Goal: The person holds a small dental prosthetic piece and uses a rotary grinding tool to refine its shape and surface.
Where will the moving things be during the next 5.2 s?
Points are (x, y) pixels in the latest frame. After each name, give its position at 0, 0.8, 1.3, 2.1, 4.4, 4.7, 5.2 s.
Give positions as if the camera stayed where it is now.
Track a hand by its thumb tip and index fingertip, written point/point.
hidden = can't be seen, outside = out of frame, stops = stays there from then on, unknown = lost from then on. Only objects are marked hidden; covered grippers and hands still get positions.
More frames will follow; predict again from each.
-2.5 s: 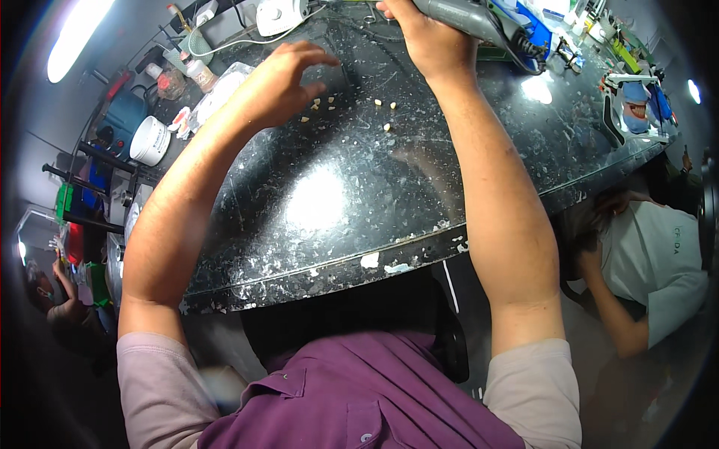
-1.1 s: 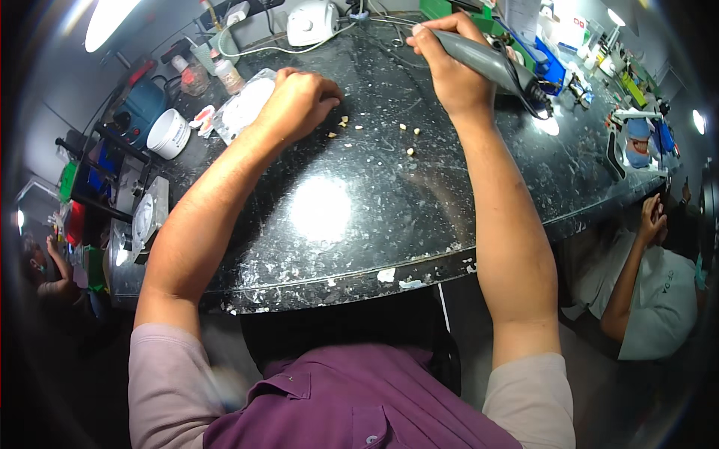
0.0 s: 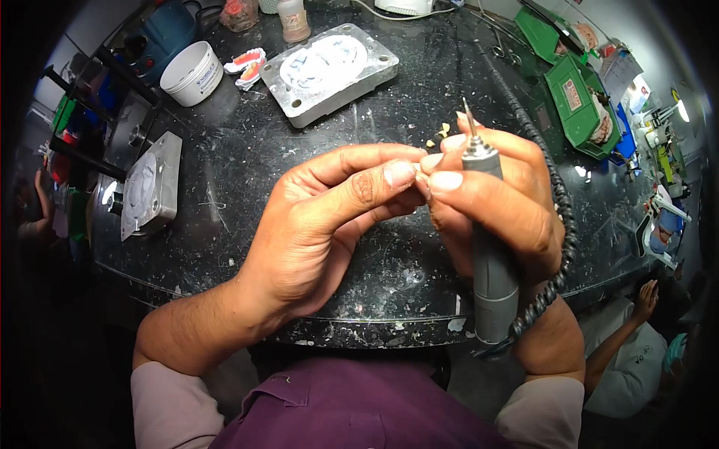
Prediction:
gray rotary grinding handpiece: (492, 245) (533, 251) (517, 270) (519, 277) (509, 279) (510, 281) (506, 284)
small ivory prosthetic tooth: (419, 172) (389, 175) (385, 181) (380, 195) (372, 190) stops
left hand: (390, 169)/(411, 147) (368, 171)/(389, 144) (362, 179)/(386, 144) (371, 194)/(373, 167) (365, 194)/(374, 162) unknown
right hand: (432, 190)/(455, 179) (462, 259)/(476, 146) (441, 234)/(483, 190) (440, 238)/(477, 197) (410, 254)/(456, 206) stops

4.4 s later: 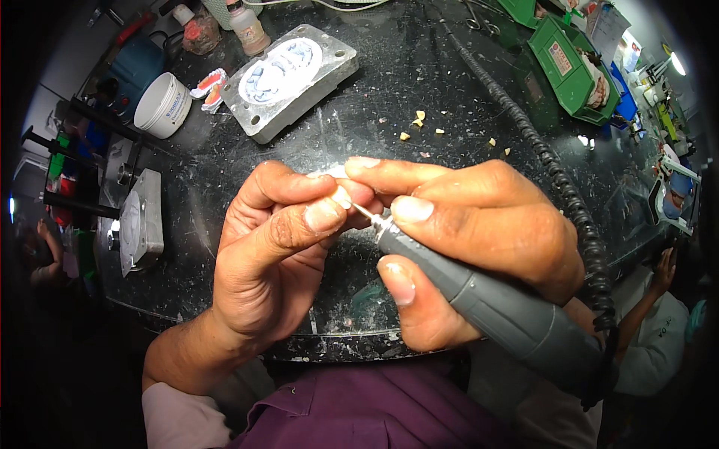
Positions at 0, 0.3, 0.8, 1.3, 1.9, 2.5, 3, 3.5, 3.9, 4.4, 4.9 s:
small ivory prosthetic tooth: (342, 198) (342, 197) (342, 197) (341, 194) (345, 195) (341, 191) (347, 195) (344, 195) (346, 191) (344, 190) (343, 177)
right hand: (370, 273)/(398, 222) (372, 272)/(398, 219) (375, 266)/(403, 223) (370, 260)/(400, 223) (371, 261)/(405, 220) (371, 254)/(402, 223) (386, 246)/(412, 208) (397, 237)/(414, 196) (393, 238)/(417, 197) (393, 238)/(411, 202) (394, 244)/(433, 197)

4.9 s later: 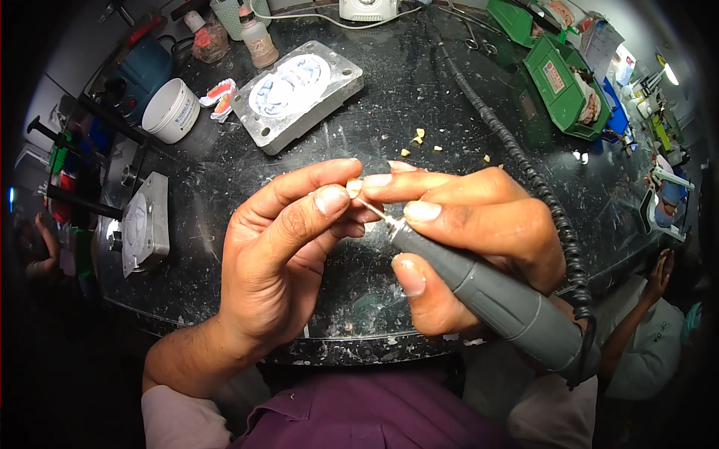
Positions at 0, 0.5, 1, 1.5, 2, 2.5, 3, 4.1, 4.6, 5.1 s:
gray rotary grinding handpiece: (485, 293) (495, 285) (495, 282) (495, 290) (495, 289) (496, 291) (496, 291) (495, 290) (493, 286) (492, 284)
small ivory prosthetic tooth: (354, 187) (353, 190) (352, 198) (351, 205) stops
left hand: (323, 197)/(347, 159) (323, 199)/(348, 161) (315, 206)/(342, 167) (320, 210)/(342, 174) (322, 214)/(342, 174) (320, 214)/(343, 173) (321, 215)/(342, 176) stops
right hand: (400, 247)/(436, 205) (413, 237)/(447, 197) (411, 241)/(437, 204) (408, 251)/(438, 209) (409, 250)/(442, 206) (403, 260)/(443, 213) (392, 267)/(431, 222) (403, 253)/(436, 212) stops

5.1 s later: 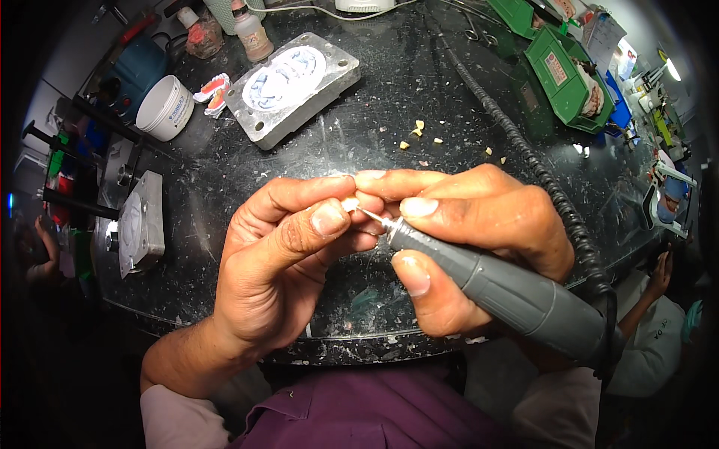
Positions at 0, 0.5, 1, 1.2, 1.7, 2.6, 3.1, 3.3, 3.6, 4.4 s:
gray rotary grinding handpiece: (495, 287) (500, 284) (486, 288) (486, 284) (493, 297) (485, 302) (485, 299) (494, 296) (493, 294) (499, 273)
small ivory prosthetic tooth: (349, 204) (353, 200) (350, 197) (351, 194) (351, 201) (350, 202) (352, 200) (349, 194) (350, 195) (347, 182)
left hand: (313, 211)/(339, 174) (310, 205)/(344, 171) (311, 201)/(348, 170) (311, 199)/(350, 168) (320, 211)/(336, 175) (321, 212)/(333, 177) (317, 208)/(337, 175) (309, 199)/(335, 166) (312, 200)/(336, 169) (306, 176)/(342, 159)
right hand: (396, 250)/(429, 209) (413, 245)/(444, 201) (395, 241)/(423, 206) (403, 238)/(429, 200) (400, 248)/(429, 207) (387, 257)/(417, 209) (384, 258)/(422, 207) (396, 251)/(430, 203) (395, 250)/(427, 203) (415, 225)/(444, 179)

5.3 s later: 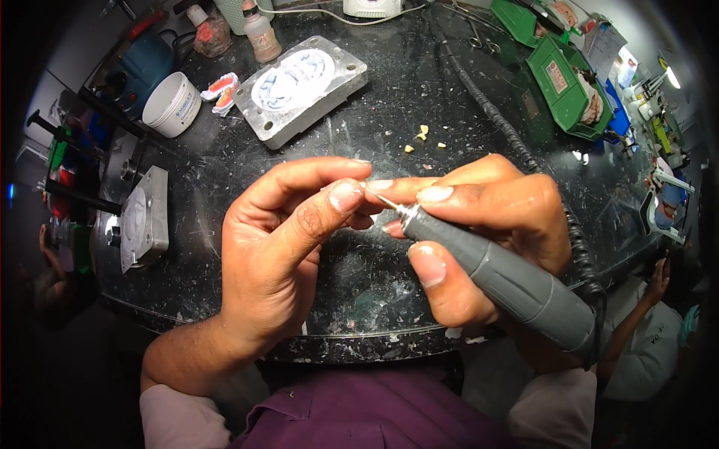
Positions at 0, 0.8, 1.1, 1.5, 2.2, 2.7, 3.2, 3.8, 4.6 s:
gray rotary grinding handpiece: (499, 275) (508, 284) (510, 284) (507, 280) (506, 279) (505, 277) (509, 282) (505, 280) (501, 282)
small ivory prosthetic tooth: (363, 185) (360, 187) (363, 190) (365, 192) (363, 192) (364, 200) (366, 205) stops
left hand: (331, 190)/(351, 160) (334, 205)/(340, 157) (345, 213)/(337, 173) (350, 210)/(346, 166) (344, 214)/(346, 169) (343, 220)/(340, 186) (340, 225)/(340, 194) (339, 224)/(337, 198) (343, 226)/(342, 199)
right hand: (421, 233)/(446, 191) (426, 252)/(462, 198) (430, 252)/(465, 200) (430, 249)/(463, 198) (427, 244)/(455, 204) (421, 249)/(451, 205) (423, 251)/(452, 209) (421, 246)/(451, 210) (416, 241)/(440, 211)

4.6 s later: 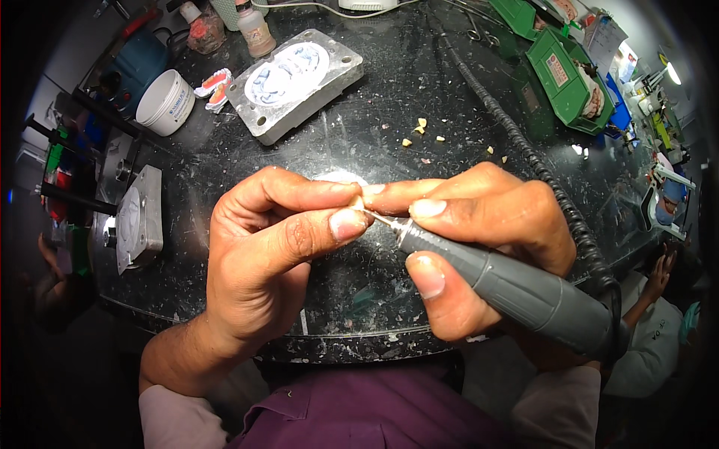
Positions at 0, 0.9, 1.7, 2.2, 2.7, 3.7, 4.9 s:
small ivory prosthetic tooth: (357, 204) (355, 205) (357, 205) (356, 199) (357, 198) (359, 196) (353, 190)
left hand: (337, 225)/(336, 196) (336, 227)/(331, 194) (335, 227)/(336, 194) (332, 221)/(336, 185) (343, 222)/(336, 189) (351, 221)/(336, 189) (330, 208)/(342, 165)
right hand: (415, 241)/(440, 209) (410, 245)/(438, 211) (421, 260)/(451, 211) (406, 243)/(432, 203) (421, 251)/(453, 203) (412, 238)/(436, 193) (414, 243)/(438, 193)

